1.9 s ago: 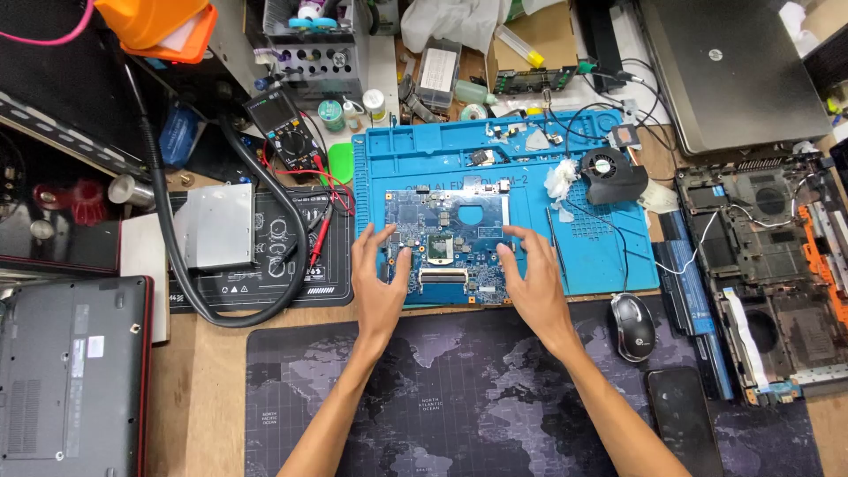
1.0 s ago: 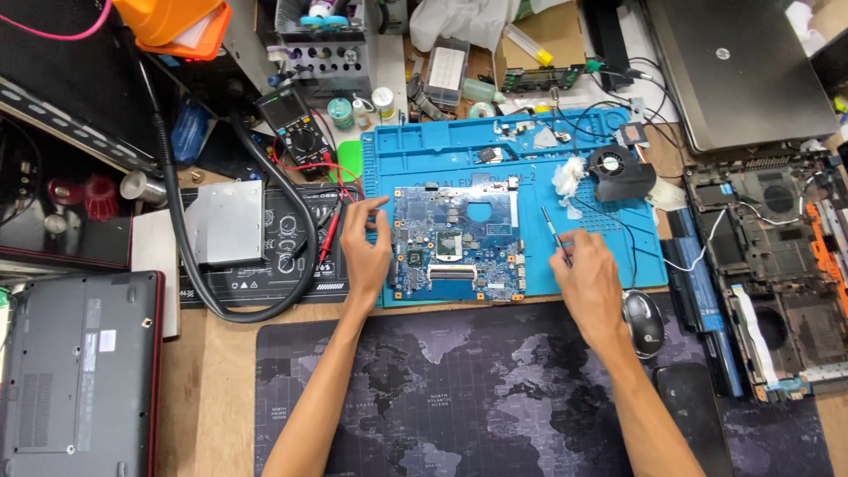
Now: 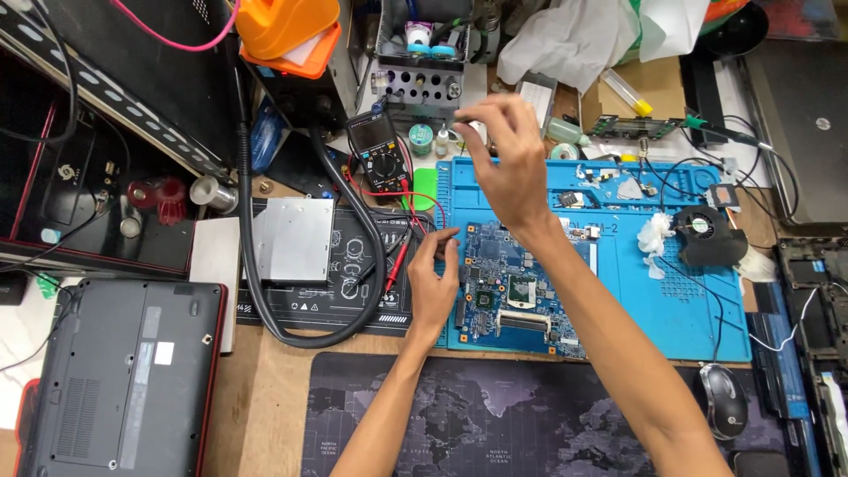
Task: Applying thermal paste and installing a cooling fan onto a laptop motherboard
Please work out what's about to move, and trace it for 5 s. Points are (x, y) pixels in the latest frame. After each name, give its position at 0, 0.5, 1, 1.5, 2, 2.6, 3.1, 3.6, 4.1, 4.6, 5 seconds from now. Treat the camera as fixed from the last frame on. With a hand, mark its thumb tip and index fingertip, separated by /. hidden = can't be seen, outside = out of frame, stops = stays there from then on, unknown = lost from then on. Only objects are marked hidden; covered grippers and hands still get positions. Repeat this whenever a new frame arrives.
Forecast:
small tool with light blue tip: (462, 119) (438, 96) hidden hidden hidden hidden hidden hidden hidden hidden hidden
thin metal paste spatula: hidden hidden (430, 103) (505, 142) (569, 293) (555, 298) (550, 305) (549, 302) (542, 297) stops
left hand: (450, 243)/(460, 232) (452, 243)/(459, 230) (452, 243)/(460, 231) (452, 243)/(461, 234) (480, 255)/(489, 245) (488, 266)/(497, 262) (526, 307)/(548, 305) (537, 310)/(554, 304) (534, 303)/(544, 292) (526, 301)/(548, 307) (515, 299)/(545, 301)
right hand: (459, 121)/(457, 119) (438, 95)/(439, 93) (423, 105)/(425, 101) (517, 136)/(520, 128) (589, 289)/(591, 281) (562, 306)/(556, 298) (557, 308)/(543, 308) (552, 306)/(550, 306) (546, 297)/(541, 300) stops

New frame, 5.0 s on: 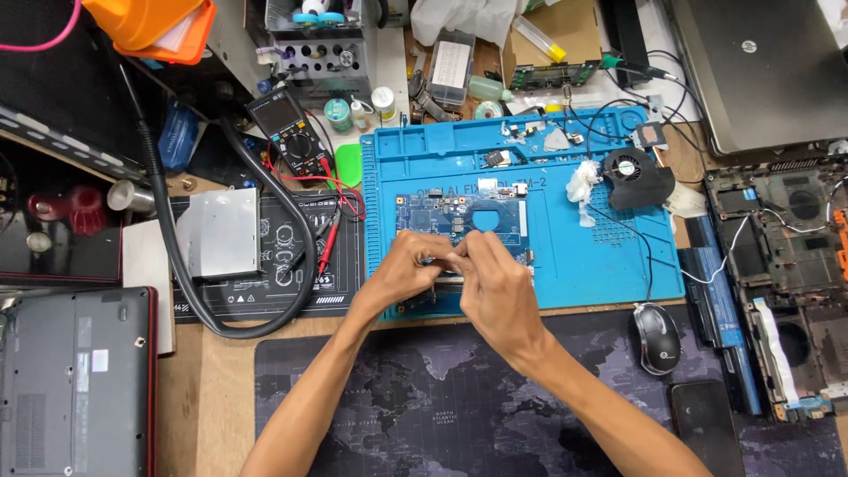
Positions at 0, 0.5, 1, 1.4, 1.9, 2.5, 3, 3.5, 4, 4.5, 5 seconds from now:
thin metal paste spatula: (454, 252) (458, 258) (450, 248) (461, 253) (454, 259) (454, 253) (458, 250) (464, 251) (464, 260) (452, 250) (437, 198)
left hand: (444, 264)/(470, 262) (457, 272)/(453, 272) (449, 269)/(452, 278) (435, 269)/(455, 274) (429, 260)/(444, 253) (448, 265)/(462, 269) (449, 262)/(458, 275) (442, 265)/(460, 270) (456, 270)/(456, 270) (431, 261)/(429, 261) (383, 240)/(390, 249)
right hand: (458, 254)/(459, 265) (458, 252)/(458, 260) (448, 255)/(452, 264) (459, 254)/(464, 267) (462, 252)/(460, 263) (451, 256)/(456, 264) (456, 249)/(458, 257) (467, 250)/(467, 258) (467, 263)/(465, 257) (475, 234)/(460, 225) (464, 185)/(459, 185)

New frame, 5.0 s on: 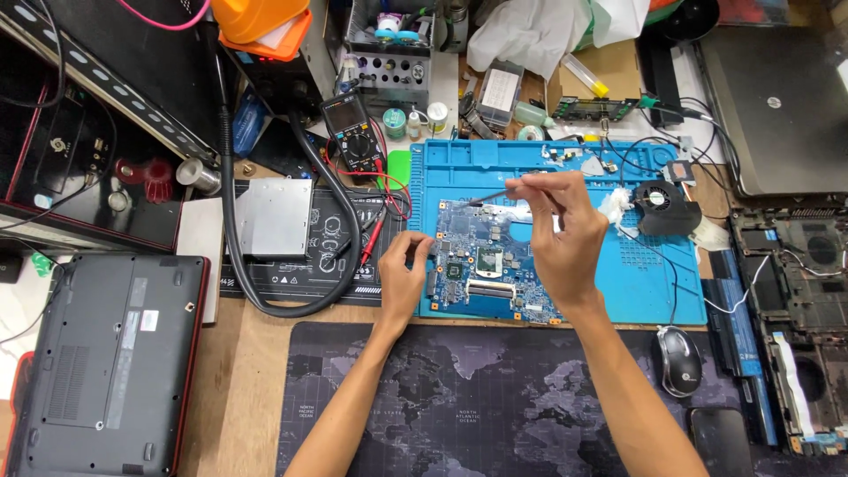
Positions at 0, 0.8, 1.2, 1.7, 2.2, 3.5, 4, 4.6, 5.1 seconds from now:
black cooling fan with copper heatsink: (665, 207) (665, 207) (665, 207) (665, 207) (665, 207) (664, 206) (667, 202) (626, 227) (574, 263)
thin metal paste spatula: (501, 193) (386, 84) (388, 79) (411, 69) hidden hidden hidden hidden hidden
left hand: (428, 237)/(432, 247) (425, 240)/(430, 245) (428, 242)/(432, 246) (427, 241)/(433, 245) (433, 242)/(437, 244) (446, 248)/(452, 240) (445, 250)/(452, 241) (439, 247)/(447, 236) (494, 284)/(500, 238)
right hand: (527, 184)/(523, 184) (395, 83)/(388, 86) (392, 79)/(392, 80) (395, 82)/(397, 84) (458, 199)/(453, 192) (639, 214)/(671, 198) (641, 217)/(682, 198) (642, 240)/(638, 213) (604, 236)/(565, 244)

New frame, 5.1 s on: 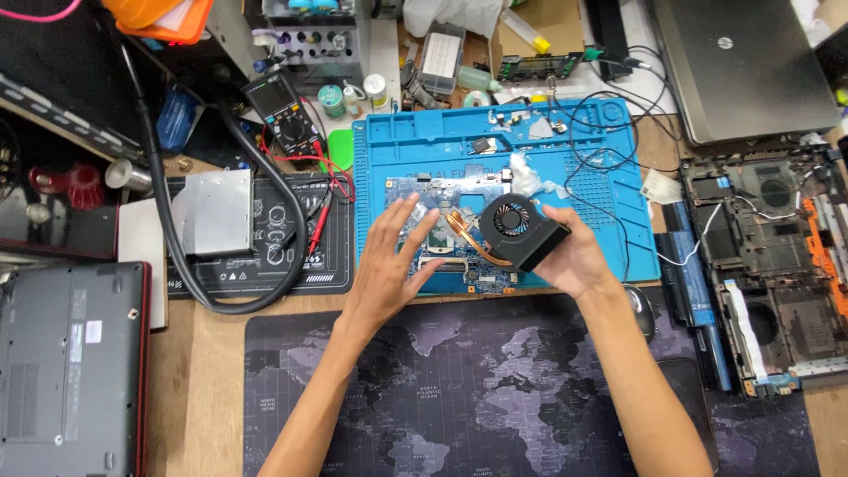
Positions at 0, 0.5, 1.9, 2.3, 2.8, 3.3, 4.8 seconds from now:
black cooling fan with copper heatsink: (518, 232) (583, 193) (483, 202) stops
left hand: (444, 260)/(441, 213) (432, 247)/(423, 202) (412, 254)/(415, 235) (412, 256)/(412, 239) (413, 254)/(414, 240) (416, 256)/(416, 245) (380, 203)/(390, 201)
right hand: (543, 201)/(508, 212) (619, 171)/(570, 168) (511, 206)/(521, 174) (499, 202)/(516, 173) (494, 209)/(513, 175) (496, 209)/(513, 178) (494, 211)/(508, 181)

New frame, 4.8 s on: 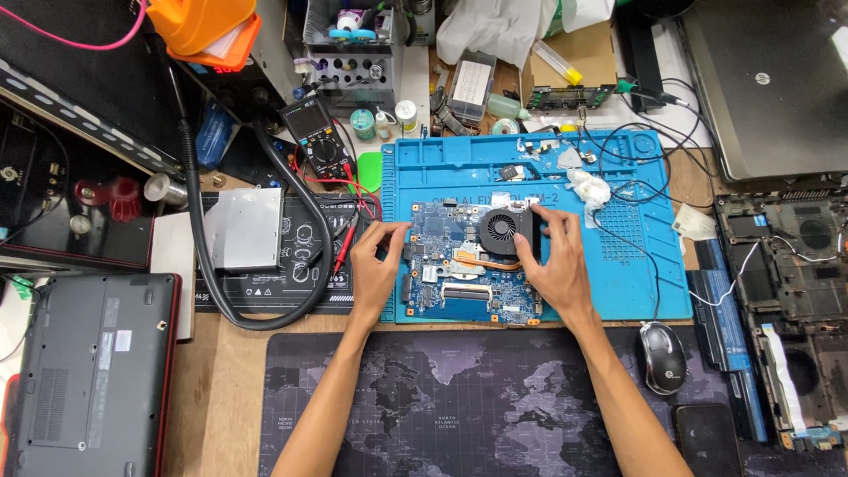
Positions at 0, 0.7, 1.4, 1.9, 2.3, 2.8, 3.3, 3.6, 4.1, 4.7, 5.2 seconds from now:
dark precision screwdriver with blue cap: (298, 93) (298, 93) (298, 93) (299, 99) (316, 146) (423, 174) (495, 214) (562, 210) (580, 218) (601, 221) (602, 221)
left hand: (404, 227)/(414, 225) (367, 223)/(381, 223) (353, 221)/(374, 222) (352, 223)/(376, 227) (365, 224)/(371, 214) (400, 236)/(411, 238) (407, 240)/(411, 250) (402, 235)/(408, 246) (398, 234)/(410, 230) (484, 192)/(485, 190) (502, 182)/(497, 181)
right hand: (517, 239)/(533, 209) (449, 183)/(449, 160) (335, 148)/(305, 117) (325, 129)/(291, 105) (330, 173)/(297, 150) (423, 170)/(453, 126) (504, 214)/(499, 207) (581, 208)/(585, 202) (594, 217)/(598, 212) (616, 221)/(620, 220) (617, 222)/(621, 222)

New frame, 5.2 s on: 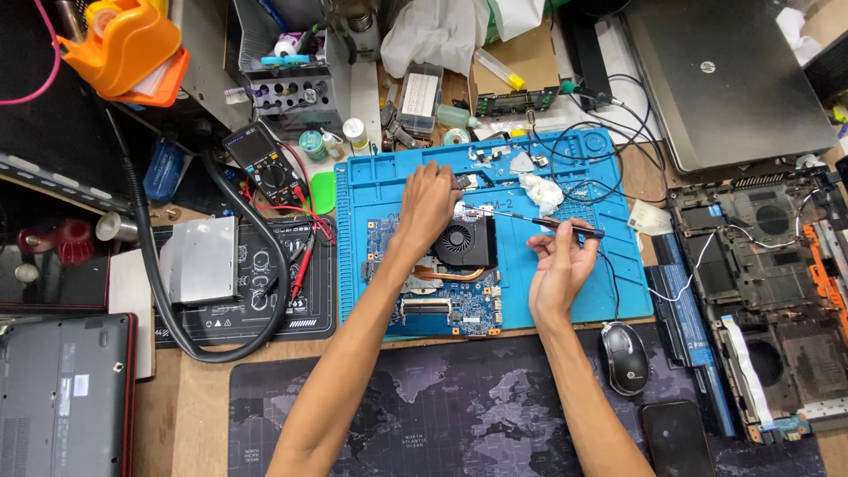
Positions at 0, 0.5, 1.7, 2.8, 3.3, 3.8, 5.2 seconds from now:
dark precision screwdriver with blue cap: (554, 225) (553, 224) (546, 222) (539, 219) (509, 222) (435, 235) (417, 239)
left hand: (457, 191)/(452, 191) (458, 191)/(455, 192) (456, 210)/(464, 204) (460, 229)/(454, 192) (402, 287)/(393, 262) (409, 291)/(406, 279) (409, 288)/(409, 286)
right hand: (568, 225)/(574, 224) (568, 225)/(574, 223) (563, 222)/(567, 219) (555, 221)/(571, 210) (507, 221)/(558, 205) (444, 235)/(459, 210) (428, 239)/(435, 219)

